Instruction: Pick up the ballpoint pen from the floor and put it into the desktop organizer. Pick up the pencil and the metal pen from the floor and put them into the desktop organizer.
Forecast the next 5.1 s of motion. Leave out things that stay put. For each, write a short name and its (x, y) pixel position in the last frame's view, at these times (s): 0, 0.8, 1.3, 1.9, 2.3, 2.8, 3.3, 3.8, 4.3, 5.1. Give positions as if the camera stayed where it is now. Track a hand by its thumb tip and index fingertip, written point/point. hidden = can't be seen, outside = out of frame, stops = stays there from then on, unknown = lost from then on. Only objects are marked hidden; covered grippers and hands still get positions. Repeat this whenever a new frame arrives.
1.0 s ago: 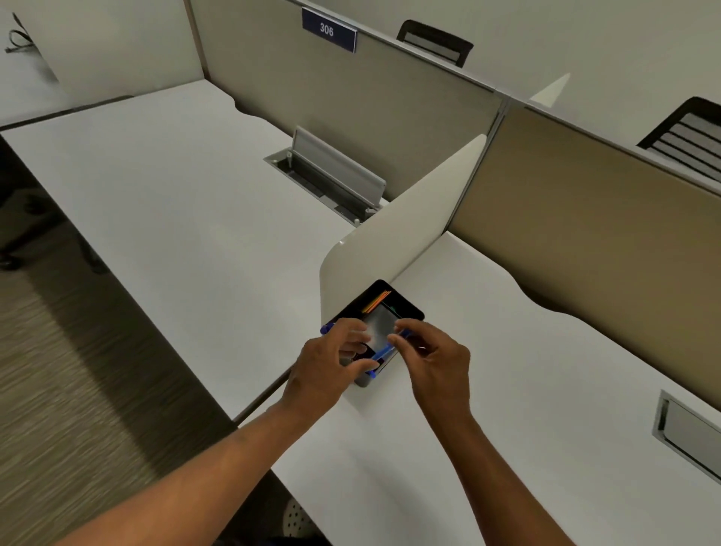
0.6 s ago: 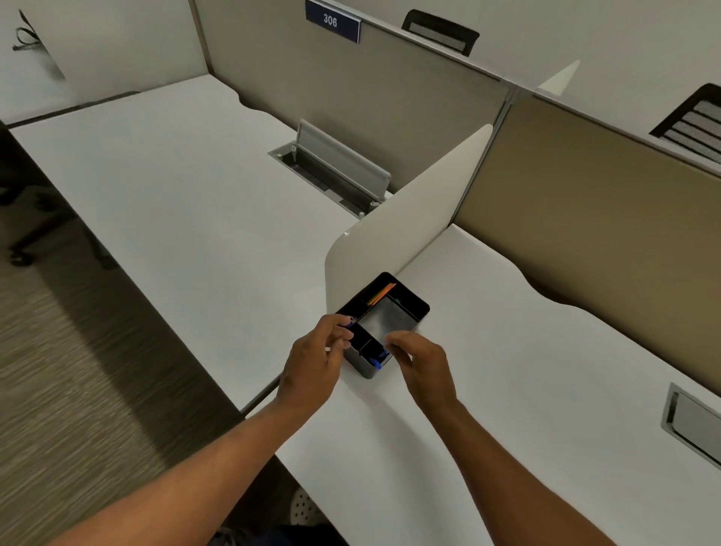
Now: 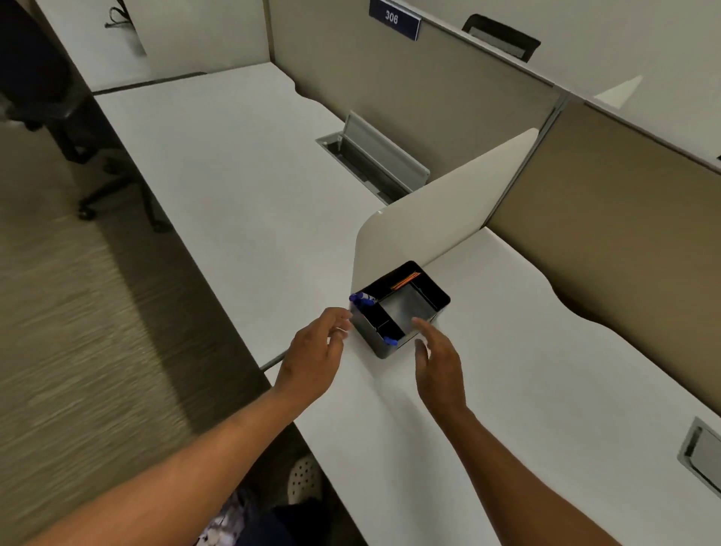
black pencil with gold end: hidden hidden hidden hidden outside outside outside outside outside (340, 386)
silver metal pen: hidden hidden outside outside outside outside outside outside outside (391, 385)
left hand: (336, 331)/(349, 318) outside outside outside outside outside outside outside outside (345, 388)/(344, 372)
right hand: (418, 344)/(414, 320) outside outside outside outside outside outside outside outside (385, 389)/(390, 387)

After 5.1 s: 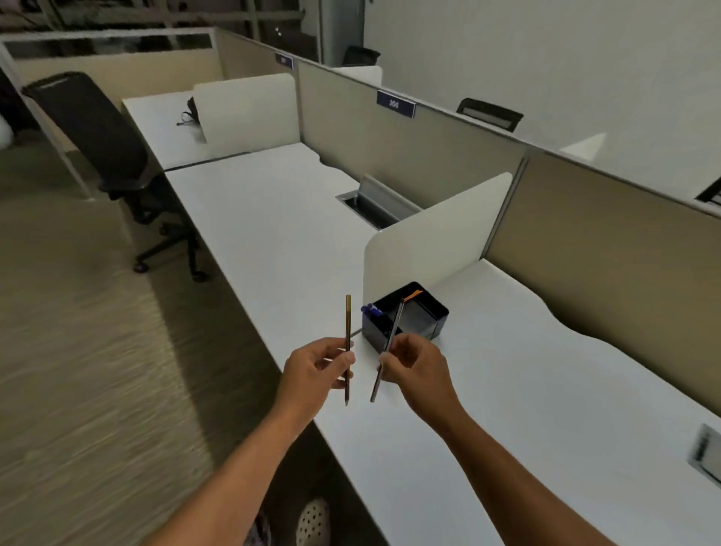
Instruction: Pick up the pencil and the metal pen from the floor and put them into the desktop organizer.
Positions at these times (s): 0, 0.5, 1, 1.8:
black pencil with gold end: (348, 349) (357, 292) (373, 308) (364, 315)
silver metal pen: (388, 350) (421, 311) (417, 302) (393, 304)
left hand: (352, 353)/(351, 341) (364, 299)/(360, 294) (371, 312)/(376, 313) (353, 333)/(355, 327)
right hand: (383, 355)/(387, 352) (410, 319)/(416, 313) (412, 304)/(415, 300) (391, 303)/(392, 302)

